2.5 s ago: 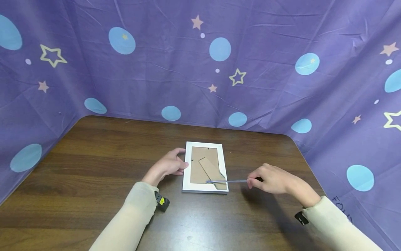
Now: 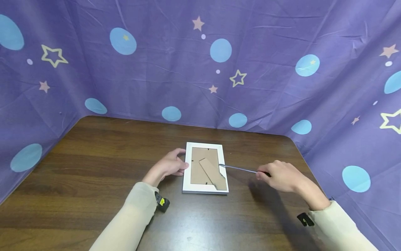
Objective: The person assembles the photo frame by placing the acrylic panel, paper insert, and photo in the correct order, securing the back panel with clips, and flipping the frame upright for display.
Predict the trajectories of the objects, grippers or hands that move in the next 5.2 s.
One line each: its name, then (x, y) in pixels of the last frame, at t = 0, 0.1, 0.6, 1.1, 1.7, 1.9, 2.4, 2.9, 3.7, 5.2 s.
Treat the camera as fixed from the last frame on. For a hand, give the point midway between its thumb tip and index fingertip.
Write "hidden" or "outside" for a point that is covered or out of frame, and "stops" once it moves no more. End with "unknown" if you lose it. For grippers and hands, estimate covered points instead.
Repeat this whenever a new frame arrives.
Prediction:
screwdriver with black and yellow handle: (254, 172) (254, 172) (254, 171) (254, 171) (253, 168) (253, 168) (247, 177) (245, 179) (243, 181) (251, 171)
right hand: (255, 177) (255, 178) (253, 177) (253, 176) (252, 175) (251, 176) (247, 184) (249, 183) (247, 185) (252, 176)

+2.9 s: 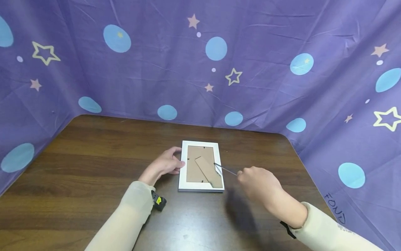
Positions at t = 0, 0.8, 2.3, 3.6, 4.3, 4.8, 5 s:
screwdriver with black and yellow handle: (241, 176) (239, 178) (246, 169) (242, 162) (245, 166) (247, 152) (250, 150)
right hand: (245, 181) (242, 183) (248, 174) (240, 165) (245, 170) (242, 155) (247, 157)

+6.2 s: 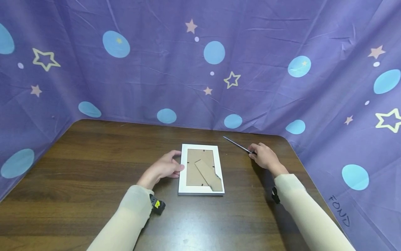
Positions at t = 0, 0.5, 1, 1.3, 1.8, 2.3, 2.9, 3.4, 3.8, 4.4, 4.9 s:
photo frame: (201, 169) (201, 169) (201, 169) (201, 169) (201, 169) (199, 169) (196, 165) (194, 162) (194, 160) (190, 157) (188, 153)
left hand: (178, 160) (178, 160) (178, 160) (178, 160) (177, 161) (176, 163) (178, 159) (176, 159) (176, 159) (175, 152) (176, 147)
right hand: (244, 153) (238, 147) (221, 154) (212, 164) (208, 167) (207, 167) (205, 166) (203, 164) (204, 163) (209, 156) (207, 142)

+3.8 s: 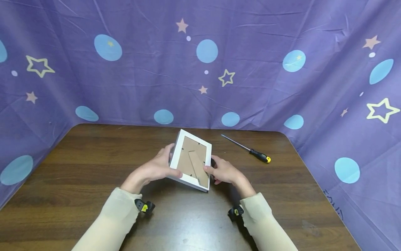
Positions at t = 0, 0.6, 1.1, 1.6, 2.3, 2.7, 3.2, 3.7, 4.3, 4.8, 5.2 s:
photo frame: (191, 159) (187, 156) (184, 153) (188, 151) (193, 152) (200, 152) (204, 155) (203, 159) (202, 163) stops
left hand: (173, 159) (172, 152) (172, 148) (179, 149) (193, 156) (199, 161) (206, 168) (208, 175) (201, 175) (192, 172) (186, 171)
right hand: (201, 162) (206, 155) (203, 141) (206, 138) (208, 136) (211, 134) (213, 135) (212, 142) (214, 145) stops

